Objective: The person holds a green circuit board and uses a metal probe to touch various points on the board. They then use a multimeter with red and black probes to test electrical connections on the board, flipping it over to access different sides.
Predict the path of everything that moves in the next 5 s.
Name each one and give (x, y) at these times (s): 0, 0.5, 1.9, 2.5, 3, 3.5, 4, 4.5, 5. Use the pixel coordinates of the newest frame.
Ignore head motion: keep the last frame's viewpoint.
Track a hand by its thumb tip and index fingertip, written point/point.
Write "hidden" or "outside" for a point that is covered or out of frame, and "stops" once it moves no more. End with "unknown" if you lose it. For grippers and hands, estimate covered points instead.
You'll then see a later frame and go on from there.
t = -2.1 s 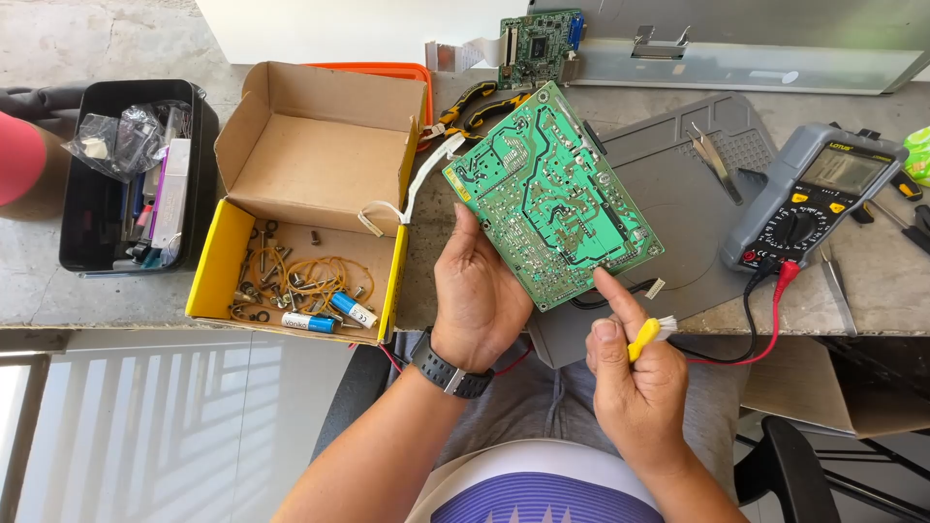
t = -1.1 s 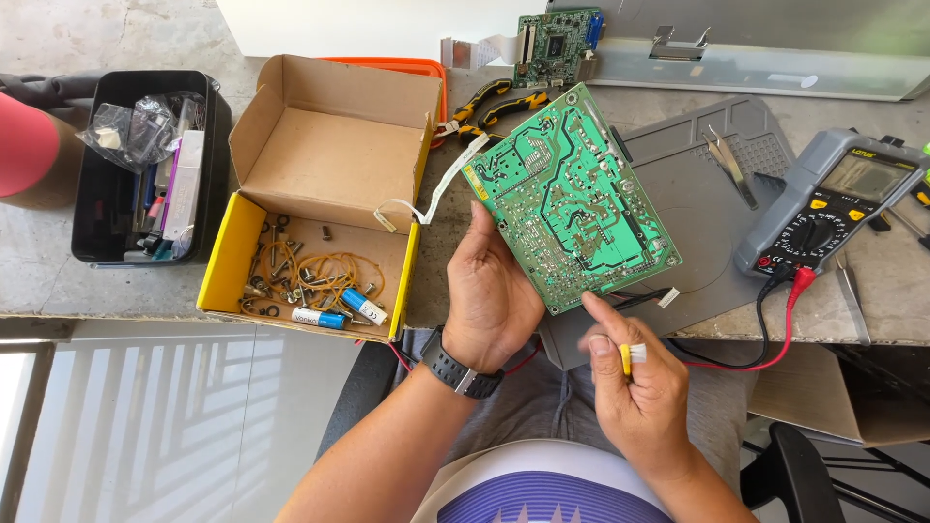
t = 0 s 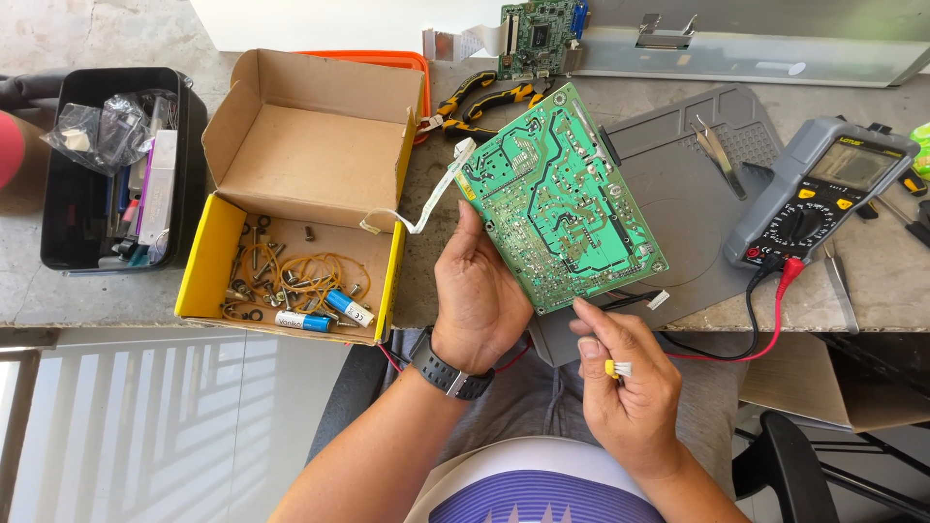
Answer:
green circuit board: (561, 199) (552, 208) (552, 218) (550, 220) (515, 289) (462, 296) (454, 290) (454, 285) (461, 293)
yellow toothbrush: (613, 369) (705, 253) (669, 246) stops
silver metal tweezers (probe): (841, 291) (841, 291) (684, 251) (709, 308) (691, 326) (532, 395) (508, 378) hidden hidden
left hand: (466, 201)/(512, 169) (469, 202)/(504, 166) (462, 216)/(501, 181) (467, 215)/(505, 181) (476, 205)/(524, 230) (484, 250)/(524, 255) (504, 247)/(519, 258) (507, 245)/(527, 259) (501, 242)/(529, 263)
right hand: (591, 341)/(581, 305) (692, 281)/(716, 218) (656, 250)/(649, 239) (683, 301)/(714, 300) (645, 320)/(622, 302) (482, 396)/(492, 334) (466, 374)/(482, 308) (466, 363)/(480, 270) (469, 384)/(485, 297)

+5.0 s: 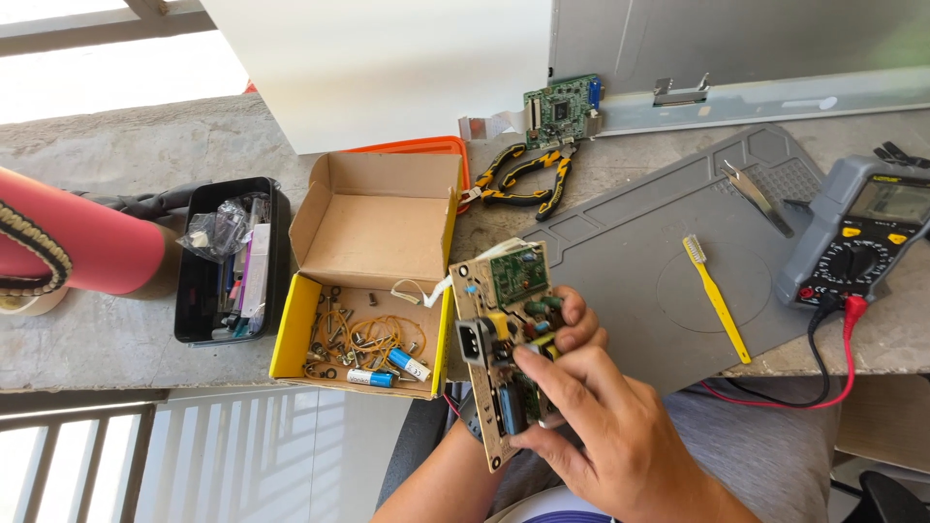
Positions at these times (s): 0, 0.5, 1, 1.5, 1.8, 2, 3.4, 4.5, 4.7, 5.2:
green circuit board: (506, 349) (566, 344) (642, 299) (638, 301) (634, 300) (631, 299) (522, 356) (537, 353) (529, 359) (510, 363)
left hand: (541, 298)/(567, 317) (553, 271)/(610, 277) (553, 272)/(601, 249) (550, 276)/(597, 247) (547, 276)/(595, 250) (544, 273)/(593, 249) (532, 319)/(604, 309) (556, 303)/(615, 303) (538, 313)/(617, 307) (509, 353)/(601, 314)
right hand: (517, 435)/(526, 353) (592, 420)/(590, 327) (708, 363)/(679, 333) (696, 367)/(697, 367) (694, 366)/(690, 338) (696, 361)/(688, 295) (528, 450)/(541, 381) (538, 443)/(554, 364) (534, 447)/(548, 373) (523, 450)/(534, 392)

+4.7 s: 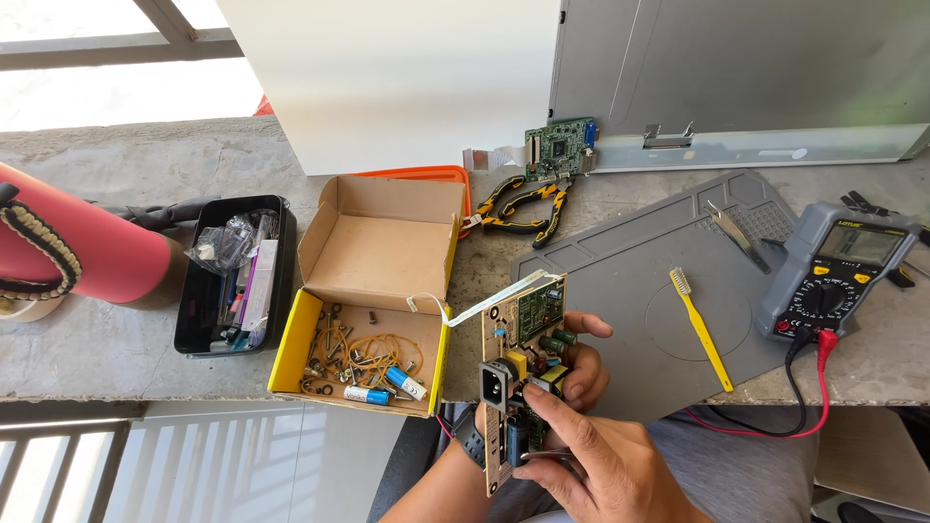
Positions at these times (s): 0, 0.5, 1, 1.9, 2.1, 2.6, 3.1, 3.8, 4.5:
green circuit board: (522, 378) (503, 381) (498, 383) (495, 379) (495, 380) (495, 378) (500, 375) (502, 374) (612, 318)
left hand: (531, 334)/(604, 331) (503, 371)/(590, 336) (513, 343)/(586, 342) (518, 345)/(586, 337) (503, 346)/(585, 336) (520, 342)/(585, 331) (519, 333)/(587, 324) (511, 350)/(587, 324) (545, 294)/(591, 281)
right hand: (524, 465)/(539, 392) (513, 468)/(525, 409) (509, 467)/(511, 415) (503, 460)/(509, 411) (503, 463)/(508, 413) (507, 459)/(514, 406) (513, 459)/(522, 395) (526, 463)/(543, 387) (672, 377)/(658, 311)

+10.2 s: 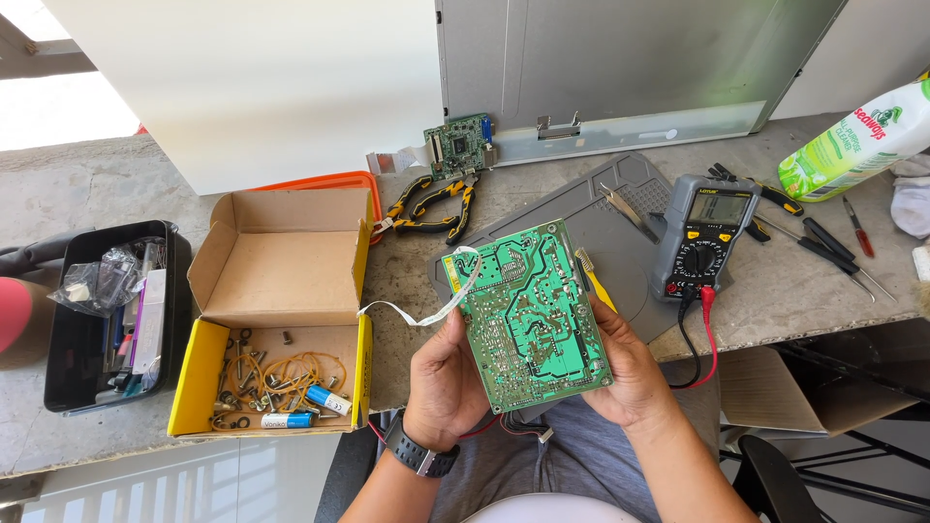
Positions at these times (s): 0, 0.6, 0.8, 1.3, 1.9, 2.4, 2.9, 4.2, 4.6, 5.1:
green circuit board: (527, 317) (527, 316) (527, 317) (526, 315) (534, 322) (530, 320) (529, 321) (446, 372) (437, 372) (531, 375)
silver metal tweezers (probe): hidden hidden hidden hidden hidden (647, 303) (656, 272) (510, 371) (496, 379) (667, 380)
left hand: (459, 314)/(493, 285) (458, 313)/(494, 284) (459, 312)/(493, 284) (460, 311)/(494, 282) (465, 314)/(495, 287) (463, 313)/(497, 285) (460, 311)/(492, 284) (473, 319)/(519, 314) (480, 325)/(521, 317) (497, 313)/(521, 309)
right hand: (585, 329)/(573, 293) (588, 331)/(578, 295) (587, 329)/(576, 294) (588, 330)/(576, 294) (584, 329)/(575, 303) (644, 299)/(629, 290) (637, 282)/(653, 259) (498, 378)/(508, 376) (483, 387)/(493, 386) (646, 381)/(678, 367)

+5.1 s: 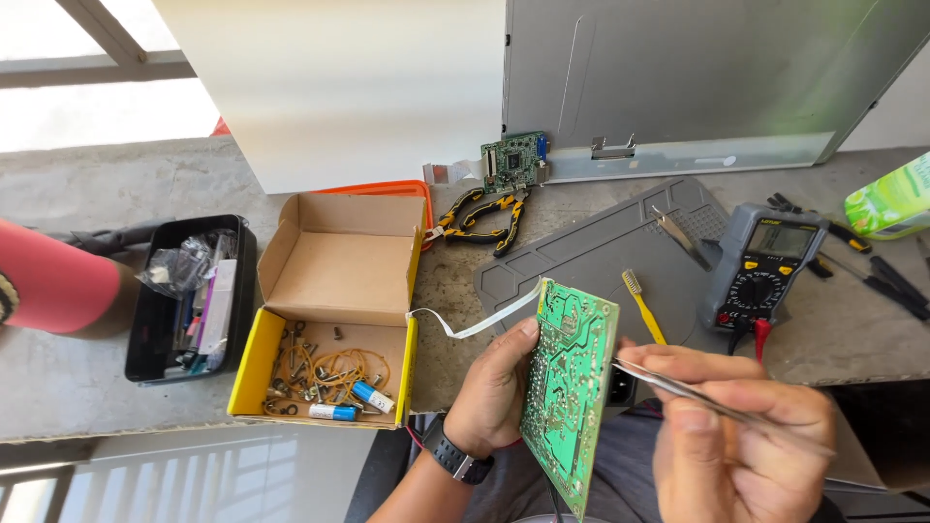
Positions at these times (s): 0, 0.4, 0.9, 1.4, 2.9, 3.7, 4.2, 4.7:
green circuit board: (568, 392) (589, 352) stops
silver metal tweezers (probe): (719, 408) (735, 358) (704, 338) (692, 344) stops
left hand: (538, 327)/(562, 325) (535, 320)/(571, 303) (526, 319)/(563, 305) stops
right hand: (697, 408)/(731, 396) (710, 349)/(734, 350) (677, 334)/(686, 328) (666, 341)/(675, 337) (660, 349)/(665, 343) (669, 347)/(682, 338) (673, 346)/(689, 338) (663, 347)/(677, 340)

